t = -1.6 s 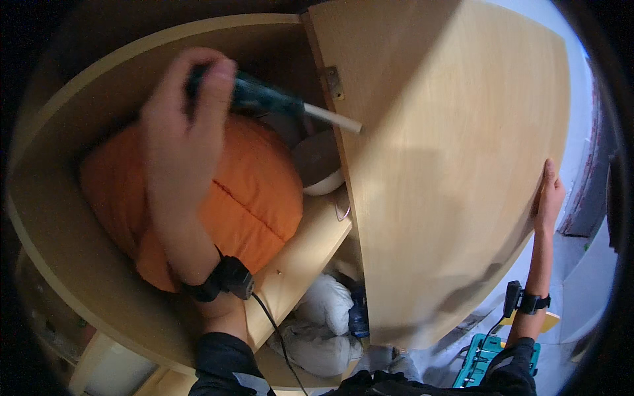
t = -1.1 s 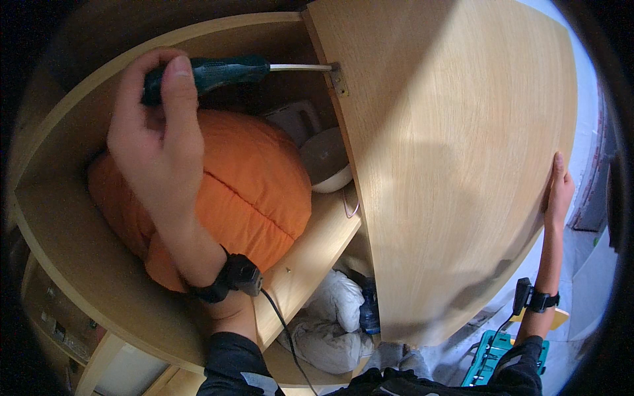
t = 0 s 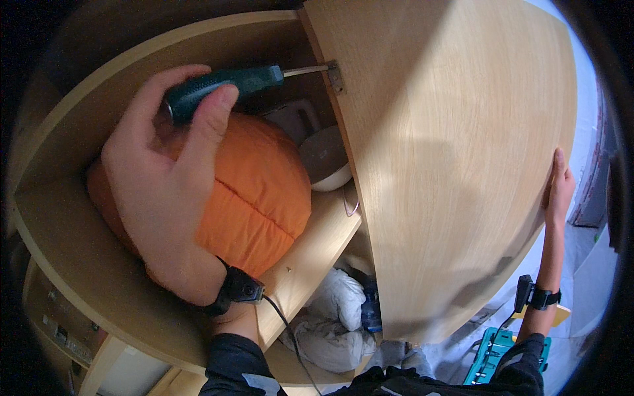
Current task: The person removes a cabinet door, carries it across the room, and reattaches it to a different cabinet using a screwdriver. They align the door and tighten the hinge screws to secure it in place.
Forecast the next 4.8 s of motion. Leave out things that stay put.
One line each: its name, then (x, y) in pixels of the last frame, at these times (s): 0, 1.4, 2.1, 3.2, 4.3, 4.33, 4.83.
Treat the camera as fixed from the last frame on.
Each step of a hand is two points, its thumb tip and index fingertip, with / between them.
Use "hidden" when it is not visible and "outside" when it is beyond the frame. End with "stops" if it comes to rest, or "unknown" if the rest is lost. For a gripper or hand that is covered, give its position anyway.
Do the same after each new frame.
green-handled screwdriver: (248, 80) (260, 86) (257, 78) (262, 82) (247, 82) stops
left hand: (217, 87)/(207, 72) (213, 94)/(221, 84) (226, 85)/(228, 74) (228, 72)/(214, 131) (233, 112)/(216, 72) (235, 108)/(218, 65) (220, 96)/(218, 92)

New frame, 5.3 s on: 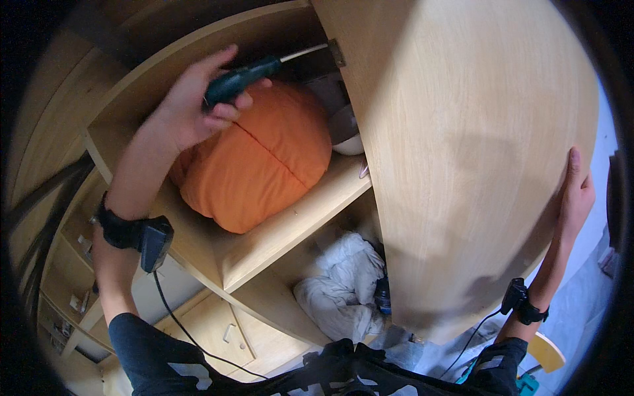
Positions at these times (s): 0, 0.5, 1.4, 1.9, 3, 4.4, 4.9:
green-handled screwdriver: (261, 69) (273, 60) (274, 56) (267, 50) (259, 59) (274, 66) (271, 49)
left hand: (235, 54)/(253, 76) (262, 70)/(271, 43) (264, 59)/(260, 46) (250, 49)/(255, 39) (228, 42)/(242, 56) (262, 75)/(283, 54) (255, 50)/(265, 32)

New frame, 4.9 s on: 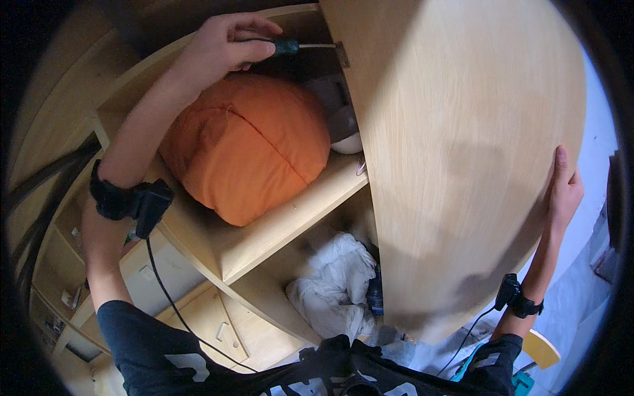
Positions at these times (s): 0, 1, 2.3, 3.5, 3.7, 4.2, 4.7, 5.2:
green-handled screwdriver: (283, 47) (278, 53) (309, 252) (286, 90) (284, 92) (282, 92) (283, 90) (284, 84)
light wooden cabinet door: (462, 153) (461, 158) (465, 140) stops
left hand: (269, 46)/(279, 30) (255, 67)/(260, 46) (279, 261)/(296, 267) (273, 95)/(273, 93) (271, 98)/(271, 97) (268, 98)/(269, 97) (267, 96)/(268, 96) (263, 77)/(256, 103)
right hand: (560, 147)/(557, 149) (562, 155)/(559, 157) (566, 158)/(561, 160) (553, 157)/(547, 161) (553, 157)/(546, 162) (553, 156)/(547, 159) (553, 157)/(546, 161) (551, 154)/(543, 165)

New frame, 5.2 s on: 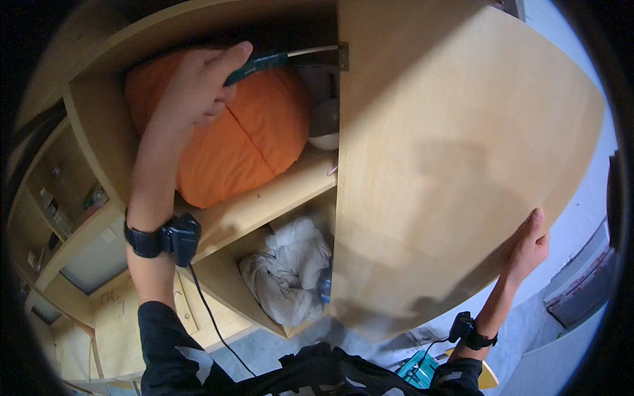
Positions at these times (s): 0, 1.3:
left hand: (251, 47)/(235, 77) (259, 37)/(248, 39)
right hand: (540, 211)/(529, 216) (538, 206)/(530, 204)

